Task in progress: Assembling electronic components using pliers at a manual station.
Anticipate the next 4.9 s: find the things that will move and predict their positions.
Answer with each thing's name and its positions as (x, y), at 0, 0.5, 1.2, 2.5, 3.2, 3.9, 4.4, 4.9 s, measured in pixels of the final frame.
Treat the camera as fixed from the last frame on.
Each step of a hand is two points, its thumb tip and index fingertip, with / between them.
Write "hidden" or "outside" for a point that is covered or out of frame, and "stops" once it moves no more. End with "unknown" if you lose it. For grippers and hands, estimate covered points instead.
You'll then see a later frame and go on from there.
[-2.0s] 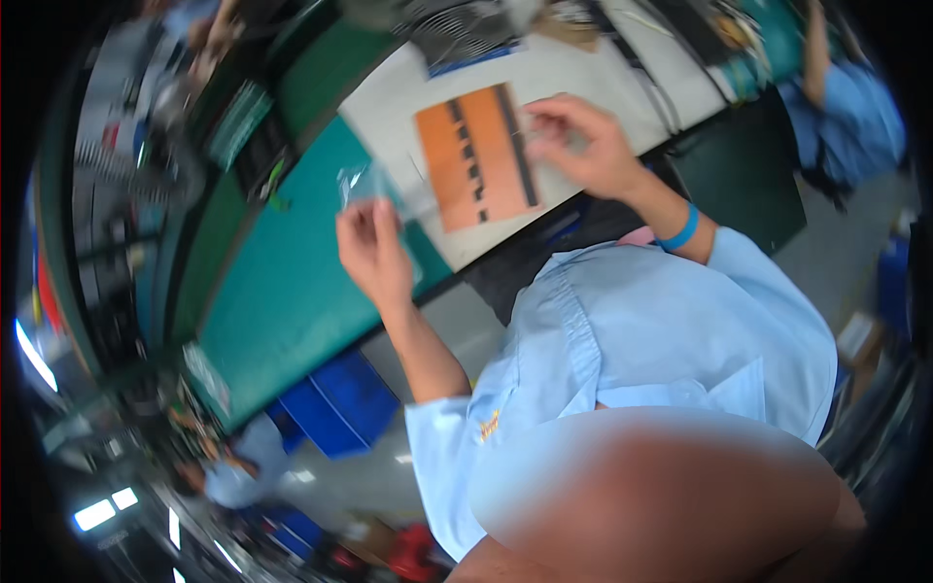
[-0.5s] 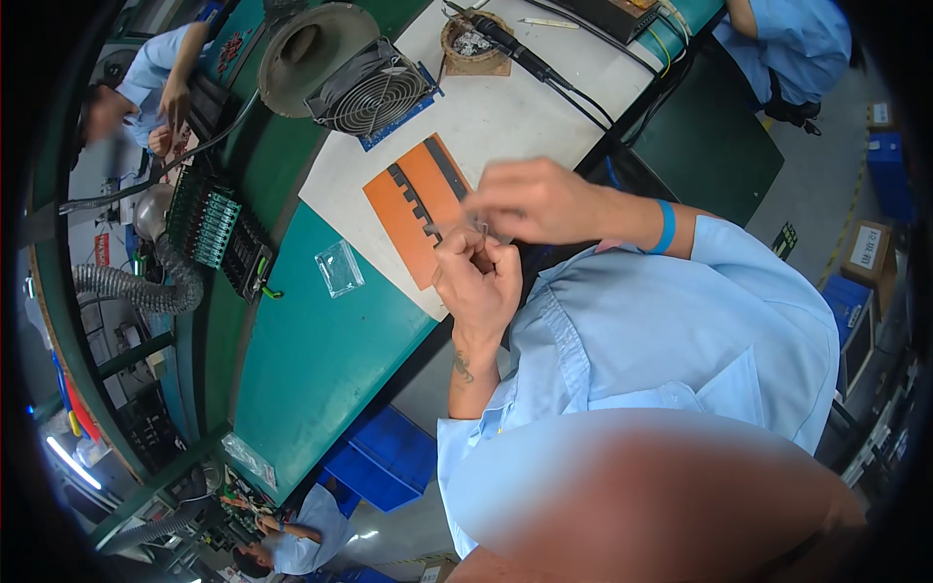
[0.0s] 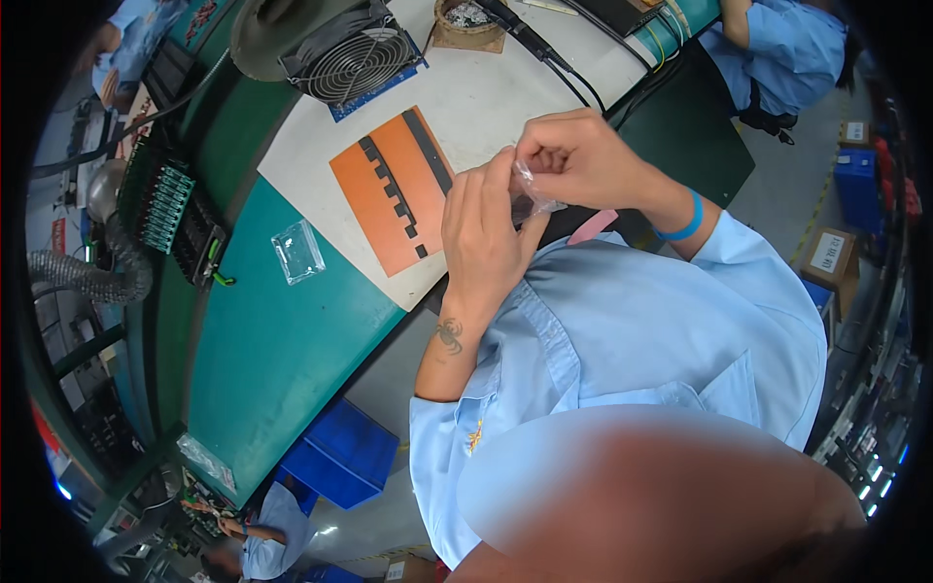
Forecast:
clear zip bag: (528, 189) (524, 175) (520, 173) (522, 153) (526, 153) (524, 150) (539, 144) (518, 156)
left hand: (536, 197)/(508, 151) (548, 176)/(509, 144) (541, 179)/(498, 141) (546, 160)/(499, 129) (551, 159)/(502, 126) (546, 159)/(499, 126) (565, 154)/(518, 117) (544, 159)/(494, 127)
right hand: (527, 182)/(522, 175) (647, 4)/(650, 1) outside outside outside outside outside (575, 34)/(579, 26)

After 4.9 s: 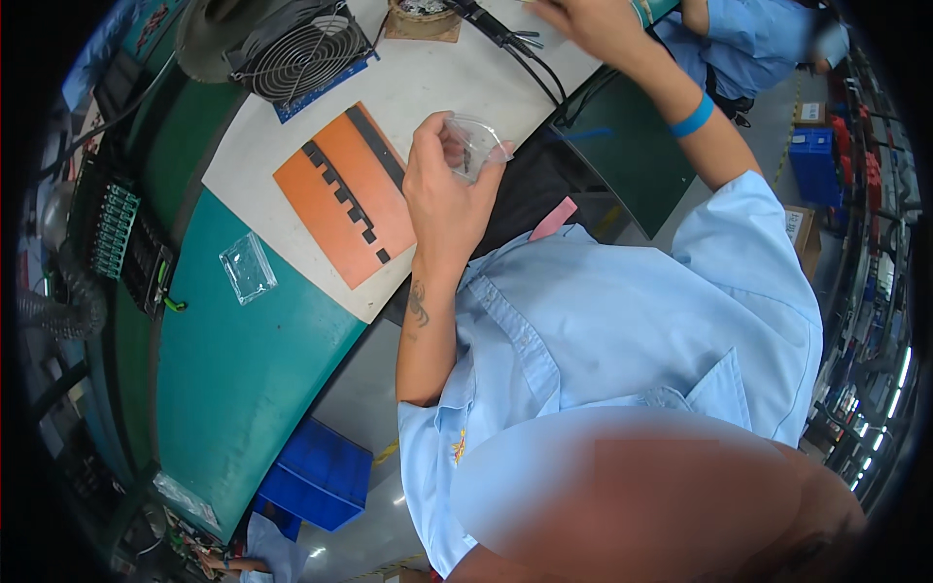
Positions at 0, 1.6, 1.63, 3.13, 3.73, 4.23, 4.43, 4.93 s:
clear zip bag: (475, 147) (451, 152) (450, 153) (463, 157) (454, 161) (458, 157) (456, 160) (436, 157)
small metal soldering tip: hidden (514, 77) (514, 77) (487, 140) (454, 164) hidden hidden hidden
small metal soldering tip: hidden (516, 18) (516, 18) (516, 18) (499, 67) (482, 123) (475, 149) hidden
left hand: (503, 149)/(450, 118) (475, 147)/(437, 121) (475, 146)/(437, 121) (475, 157)/(451, 137) (478, 146)/(448, 138) (482, 144)/(451, 132) (480, 150)/(445, 135) (485, 151)/(422, 123)
right hand: (532, 21)/(536, 14) (533, 26)/(531, 30) (532, 28)/(530, 31) (509, 140)/(509, 131) (506, 21)/(504, 16) (538, 51)/(532, 47) (511, 148)/(498, 137) (556, 46)/(550, 38)

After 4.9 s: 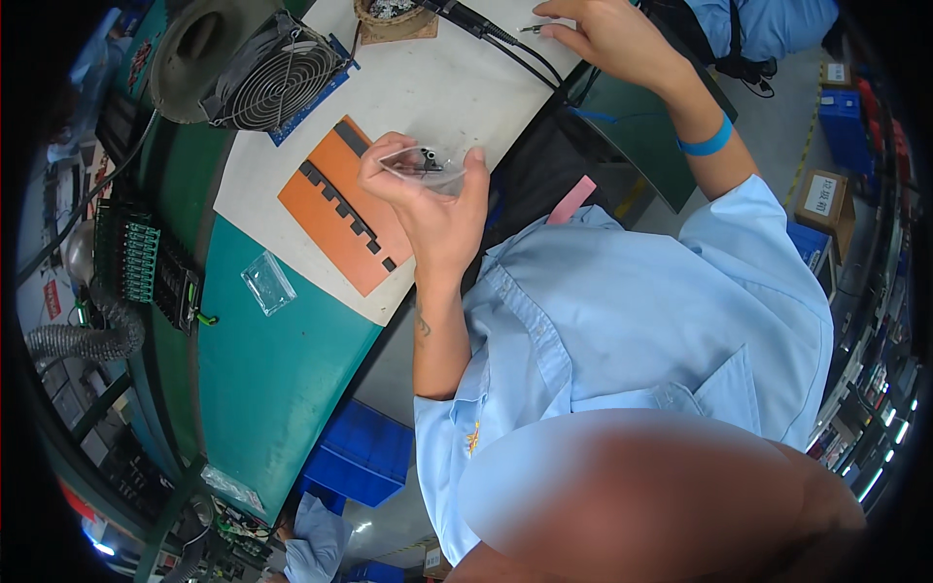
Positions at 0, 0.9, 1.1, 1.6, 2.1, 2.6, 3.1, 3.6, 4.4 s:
clear zip bag: (427, 165) (435, 132) stops
small metal soldering tip: (535, 28) (495, 133) (489, 136) hidden hidden hidden (505, 172) hidden hidden
left hand: (478, 151)/(408, 132) (499, 144)/(493, 135) (491, 146)/(487, 139) (482, 150)/(479, 139) (468, 172)/(456, 150) (474, 173)/(452, 146) (494, 167)/(462, 127) (496, 181)/(453, 137) (498, 199)/(462, 159)
right hand: (548, 24)/(541, 15) (520, 149)/(505, 130) (514, 153)/(498, 134) outside outside outside (523, 147)/(509, 143) outside outside

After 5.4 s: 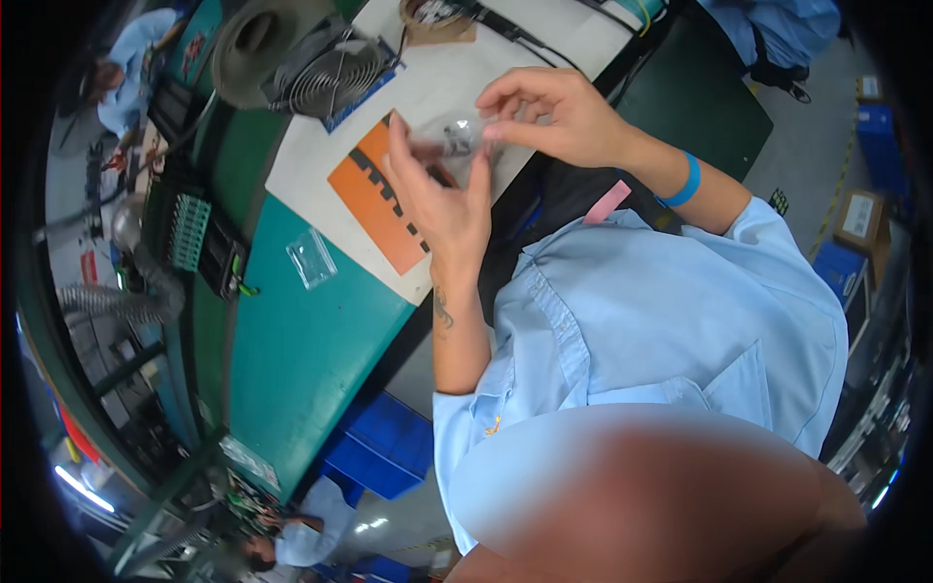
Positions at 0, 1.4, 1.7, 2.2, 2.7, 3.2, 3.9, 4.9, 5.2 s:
clear zip bag: (452, 141) (558, 134) (556, 126) (577, 124) (609, 128) (509, 129) (499, 146) (509, 137) (509, 138)
slim white-handled blade tool: hidden outside outside outside outside outside hidden (506, 97) hidden
left hand: (481, 157)/(403, 126) (563, 132)/(558, 122) (561, 127)/(547, 113) (587, 125)/(572, 99) (612, 126)/(606, 109) (519, 133)/(510, 129) (476, 144)/(478, 139) (526, 145)/(487, 129) (528, 145)/(486, 123)
right hand: (489, 138)/(477, 118) (594, 126)/(596, 116) (593, 122)/(595, 114) (608, 126)/(610, 119) (641, 123)/(642, 122) (555, 43)/(549, 38) (537, 26)/(529, 25) (520, 99)/(512, 92) (528, 115)/(516, 107)

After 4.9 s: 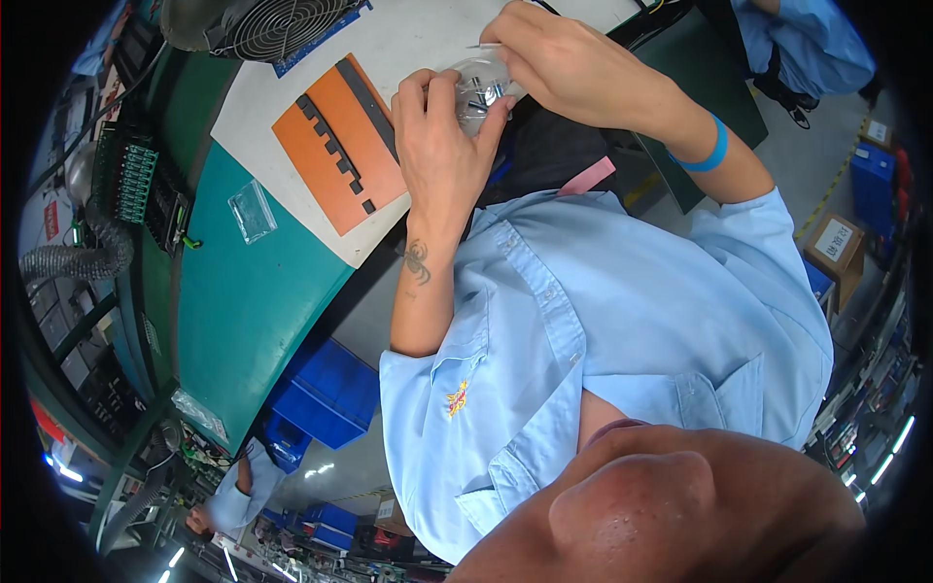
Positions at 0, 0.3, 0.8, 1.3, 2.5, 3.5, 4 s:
clear zip bag: (485, 90) (484, 92) (480, 90) (484, 92) (519, 88) (519, 88) (468, 97)
left hand: (503, 102)/(461, 79) (506, 102)/(461, 72) (505, 102)/(460, 68) (494, 94)/(455, 70) (466, 79)/(458, 84) (466, 83)/(458, 87) (454, 74)/(448, 82)
right hand: (505, 52)/(497, 42) (511, 71)/(498, 59) (502, 70)/(510, 64) (489, 79)/(502, 73) (515, 66)/(525, 60) (440, 235)/(445, 229) (472, 87)/(475, 78)

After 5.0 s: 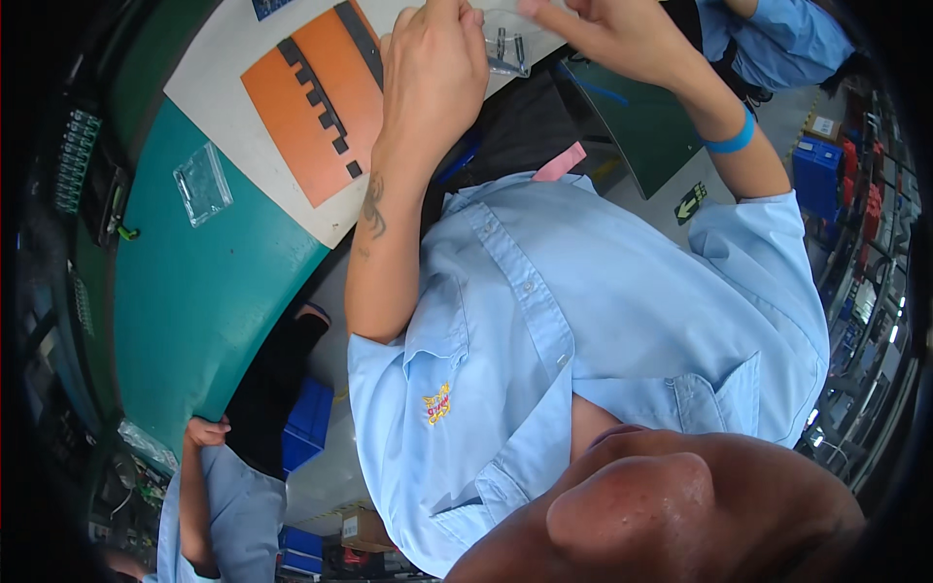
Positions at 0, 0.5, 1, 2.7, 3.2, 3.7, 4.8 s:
clear zip bag: (506, 44) (501, 43) (544, 41) (540, 9) (481, 40) (487, 66) (422, 74)
slim white-handled blade tool: hidden outside (579, 4) hidden hidden hidden hidden
left hand: (481, 23)/(467, 20) (539, 35)/(508, 23) (545, 48)/(538, 52) outside (489, 10)/(483, 7) (514, 74)/(475, 27) (449, 118)/(403, 83)
right hand: (554, 11)/(551, 10) (521, 9)/(522, 19) (561, 13)/(563, 8) outside (531, 20)/(516, 8) (543, 42)/(541, 40) (470, 73)/(472, 71)

